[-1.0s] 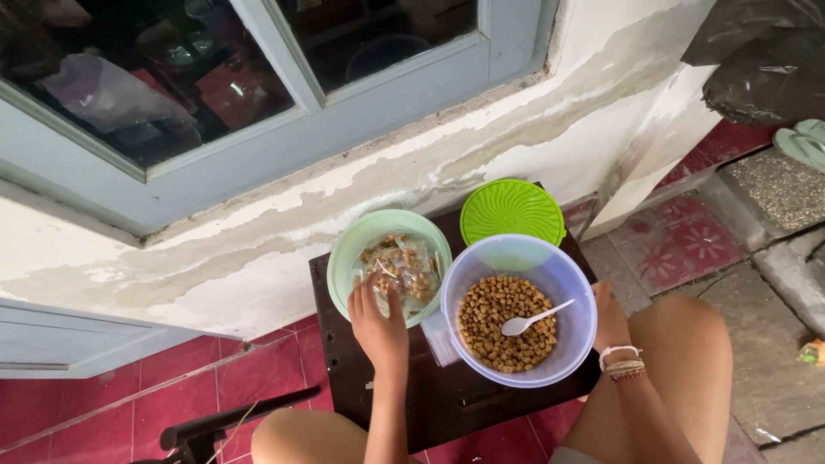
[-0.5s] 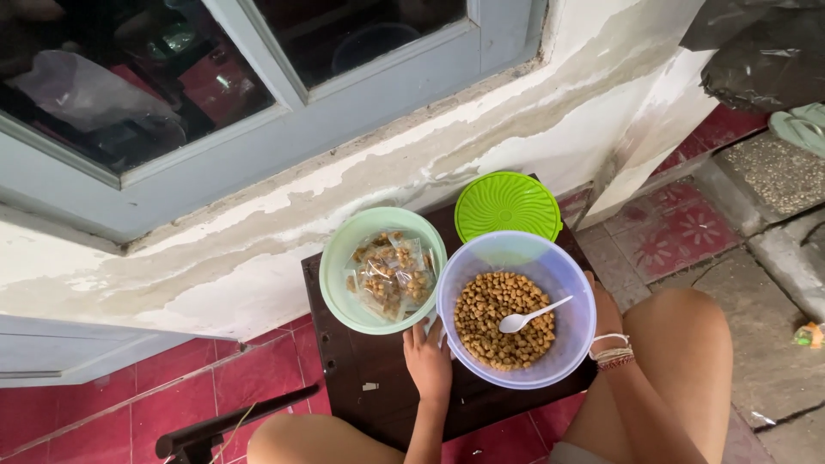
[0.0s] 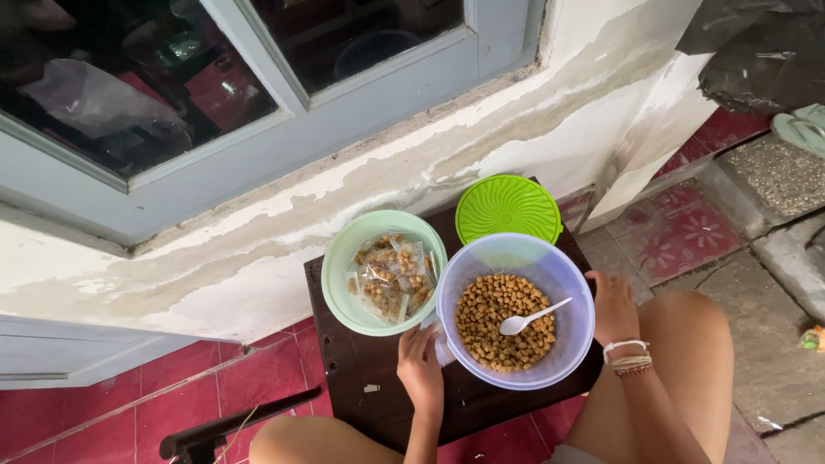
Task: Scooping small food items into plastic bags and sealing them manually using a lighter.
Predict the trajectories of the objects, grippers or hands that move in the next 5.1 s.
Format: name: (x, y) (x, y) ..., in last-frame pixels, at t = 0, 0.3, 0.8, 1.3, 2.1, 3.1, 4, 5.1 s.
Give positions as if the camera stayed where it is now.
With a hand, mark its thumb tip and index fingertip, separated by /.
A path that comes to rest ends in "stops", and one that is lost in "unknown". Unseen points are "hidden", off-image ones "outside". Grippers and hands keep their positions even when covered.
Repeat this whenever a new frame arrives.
white plastic spoon: (530, 318) (530, 318) (527, 319) (527, 316) (519, 305) (502, 316) (512, 316) (502, 300)
small clear plastic bag: (442, 349) (430, 345) (426, 328) (460, 316) (500, 291) (497, 304) stops
left hand: (433, 338)/(432, 326) (417, 361)/(361, 341) (428, 336)/(412, 323) (476, 320)/(473, 311) (500, 303)/(483, 265) (500, 303)/(506, 298) (504, 303)/(500, 297) (498, 302)/(494, 292)
right hand: (577, 301)/(588, 275) (625, 271)/(623, 267) (547, 313)/(541, 317) (556, 318)/(549, 319) (538, 313)/(524, 291) (526, 306)/(527, 316) (538, 306)/(519, 312) (539, 291)/(512, 295)

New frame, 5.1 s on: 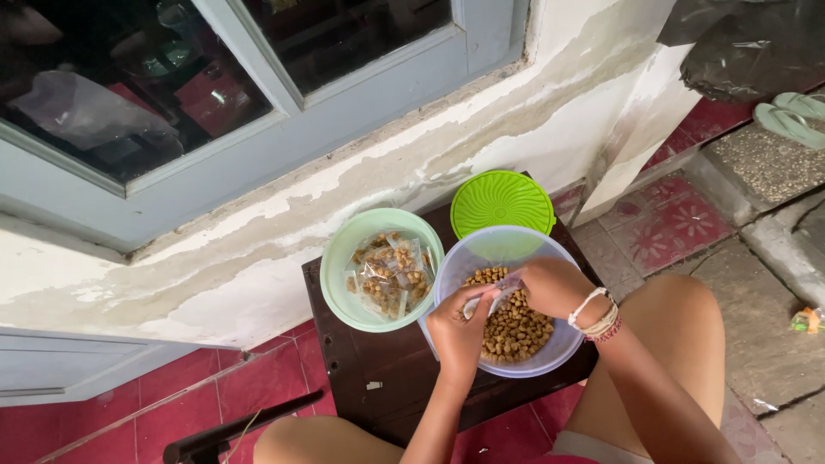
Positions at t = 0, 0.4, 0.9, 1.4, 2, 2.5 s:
white plastic spoon: (499, 293) (518, 281) (526, 291) (518, 332) (529, 302) (562, 261)
left hand: (494, 292)/(490, 283) (487, 290)/(481, 283) (494, 293)/(474, 270) stops
right hand: (534, 281)/(508, 287) (552, 275)/(546, 279) (559, 281)/(549, 281) (530, 315)/(541, 324) (572, 283)/(564, 292) (622, 247)/(609, 250)

